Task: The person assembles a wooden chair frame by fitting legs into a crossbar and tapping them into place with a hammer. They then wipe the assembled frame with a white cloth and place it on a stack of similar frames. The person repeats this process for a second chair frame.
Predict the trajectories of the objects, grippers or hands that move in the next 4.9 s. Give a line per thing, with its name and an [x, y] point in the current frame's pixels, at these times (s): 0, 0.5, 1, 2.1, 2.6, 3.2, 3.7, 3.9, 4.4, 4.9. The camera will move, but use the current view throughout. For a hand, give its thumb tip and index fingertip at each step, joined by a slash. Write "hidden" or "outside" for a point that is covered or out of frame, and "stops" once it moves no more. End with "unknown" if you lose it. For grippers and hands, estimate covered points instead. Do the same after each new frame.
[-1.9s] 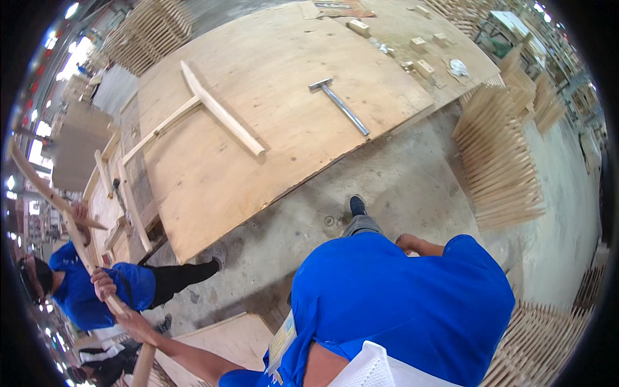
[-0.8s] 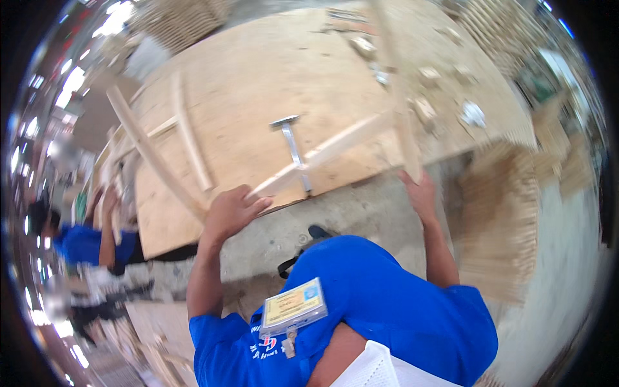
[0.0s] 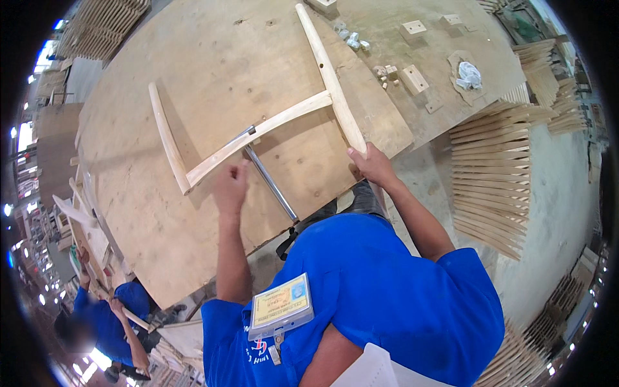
wooden chair side frame: [259, 131] [252, 123] [251, 129] [260, 125] [256, 129] [278, 118] [281, 118] [261, 123] [263, 123] [280, 116]
steel hammer: [268, 179] [282, 203] [317, 191] [330, 125] [326, 125] [291, 85] [290, 95] [305, 111] [296, 115] [285, 89]
left hand: [249, 163]/[238, 170] [285, 205]/[277, 209] [315, 189]/[320, 196] [321, 122]/[329, 138] [314, 121]/[326, 138] [290, 85]/[289, 97] [292, 97]/[290, 100] [303, 132]/[315, 111] [290, 134]/[316, 120] [284, 85]/[284, 89]
right hand: [350, 150]/[363, 150] [338, 145]/[348, 146] [340, 157]/[359, 158] [317, 71]/[321, 66] [310, 62]/[316, 56] [311, 58]/[317, 46] stops

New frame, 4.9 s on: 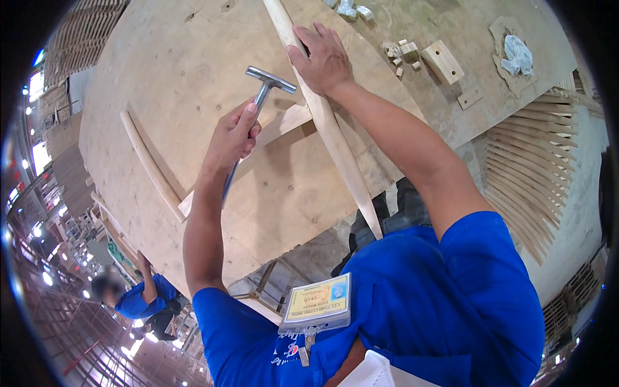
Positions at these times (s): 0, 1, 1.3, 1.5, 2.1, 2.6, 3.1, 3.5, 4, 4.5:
wooden chair side frame: [263, 136] [249, 144] [248, 144] [252, 145] [246, 150] [262, 132] [255, 136] [260, 139] [252, 145] [244, 151]
steel hammer: [249, 124] [265, 160] [264, 159] [237, 125] [248, 108] [257, 156] [261, 153] [245, 132] [245, 105] [270, 168]
left hand: [254, 104]/[262, 98] [273, 159]/[300, 140] [277, 158]/[301, 139] [247, 117]/[243, 95] [263, 95]/[269, 96] [280, 156]/[295, 130] [283, 155]/[301, 134] [258, 119]/[257, 99] [257, 95]/[263, 98] [292, 168]/[307, 145]

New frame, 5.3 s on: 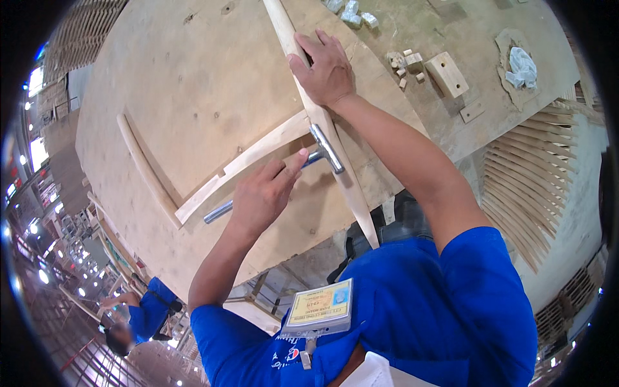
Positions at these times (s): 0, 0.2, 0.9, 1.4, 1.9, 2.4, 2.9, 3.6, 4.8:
wooden chair side frame: [242, 161] [240, 164] [238, 162] [230, 172] [243, 161] [243, 162] [274, 147] [254, 151] [265, 146]
steel hammer: [271, 180] [272, 181] [287, 178] [262, 153] [249, 131] [272, 190] [250, 165] [254, 164] [248, 167]
left hand: [294, 176]/[306, 151] [295, 174]/[303, 148] [308, 171]/[308, 143] [271, 142]/[273, 134] [260, 108]/[269, 119] [291, 188]/[309, 168] [268, 144]/[264, 125] [277, 152]/[280, 131] [260, 162]/[248, 143]

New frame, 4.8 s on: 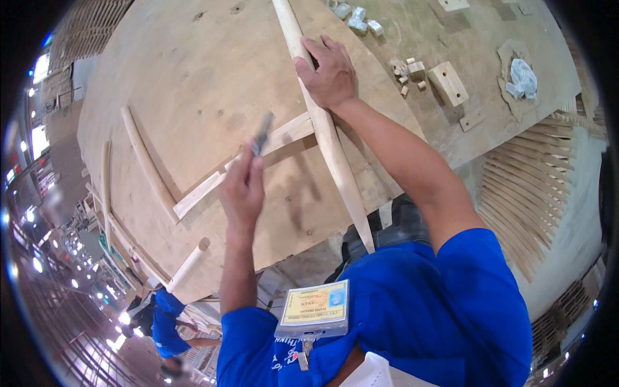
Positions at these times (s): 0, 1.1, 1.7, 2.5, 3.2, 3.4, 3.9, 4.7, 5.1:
wooden chair side frame: [266, 145] [248, 190] hidden outside [486, 84] [436, 40] [455, 39] outside hidden
steel hammer: [249, 164] [279, 221] stops
small wooden plug: hidden hidden hidden [433, 85] [240, 270] hidden hidden hidden hidden
left hand: [261, 160]/[250, 141] [198, 217]/[186, 215] unknown
right hand: [297, 60]/[308, 36] [438, 227]/[439, 168] unknown

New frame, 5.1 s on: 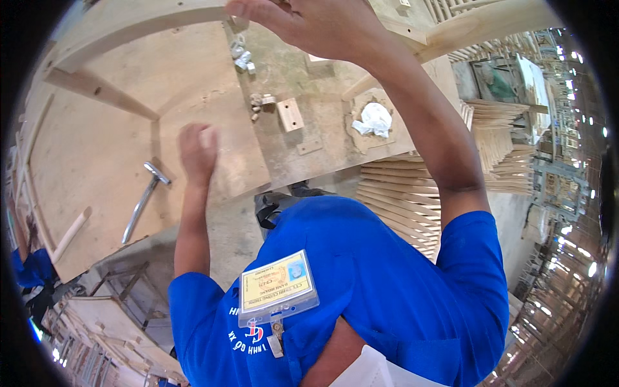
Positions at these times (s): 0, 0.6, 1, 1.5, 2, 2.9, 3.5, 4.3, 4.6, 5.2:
wooden chair side frame: [208, 10] [239, 1] [197, 30] [207, 25] outside outside outside [188, 43] [195, 51] [191, 54]
white cloth: [373, 120] [327, 117] [52, 75] [44, 83] [325, 117] [368, 114] stops
small wooden plug: hidden [196, 145] [196, 145] [196, 145] [196, 145] [191, 144] hidden hidden [31, 123] [31, 122]
left hand: [214, 130]/[207, 125] [322, 116]/[319, 107] unknown
right hand: [243, 2]/[284, 11] [259, 18]/[284, 6] [237, 38]/[252, 19] [247, 35]/[261, 11] outside [232, 3]/outside [255, 18]/outside [231, 50]/[244, 20] [232, 59]/[242, 30] [231, 62]/[239, 33]

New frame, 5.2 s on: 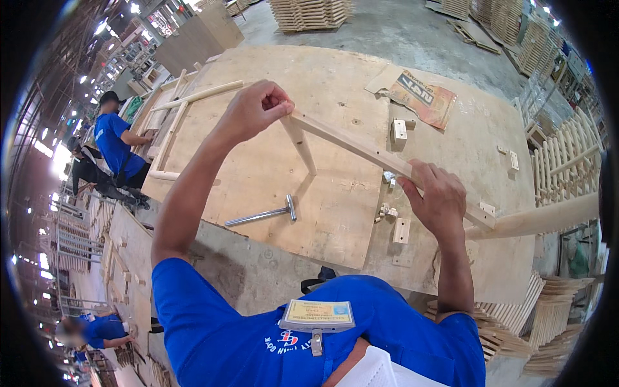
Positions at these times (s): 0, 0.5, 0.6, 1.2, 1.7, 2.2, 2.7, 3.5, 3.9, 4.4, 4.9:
wooden chair side frame: [385, 159] [390, 144] [393, 136] [387, 139] [381, 148] [383, 151] [409, 173] [560, 197] [495, 193] [464, 225] [463, 228]
steel hammer: [263, 215] [263, 215] [267, 211] [232, 108] [240, 84] [251, 96] [282, 184] stops
small wooden plug: [290, 104] [289, 95] [289, 95] [289, 95] [289, 95] [289, 95] [289, 95] [497, 245] hidden hidden hidden
left hand: [292, 106]/[284, 103] [285, 190]/[280, 179] [283, 214]/[275, 198] [239, 110]/[252, 103] [252, 82]/[271, 63] [247, 95]/[265, 74] [281, 157]/[283, 147] [488, 205]/[492, 201] [391, 155]/[398, 165] [426, 188]/[413, 196] [419, 188]/[407, 195]
right hand: [406, 179]/[416, 166] [406, 169]/[419, 148] [390, 156]/[406, 134] [349, 137]/[384, 143] [344, 144]/[377, 148] [339, 147]/[374, 153] [477, 240]/[501, 246] [582, 155]/[568, 155] [499, 210]/[503, 209] [466, 227]/[470, 221] [515, 216]/[515, 219]

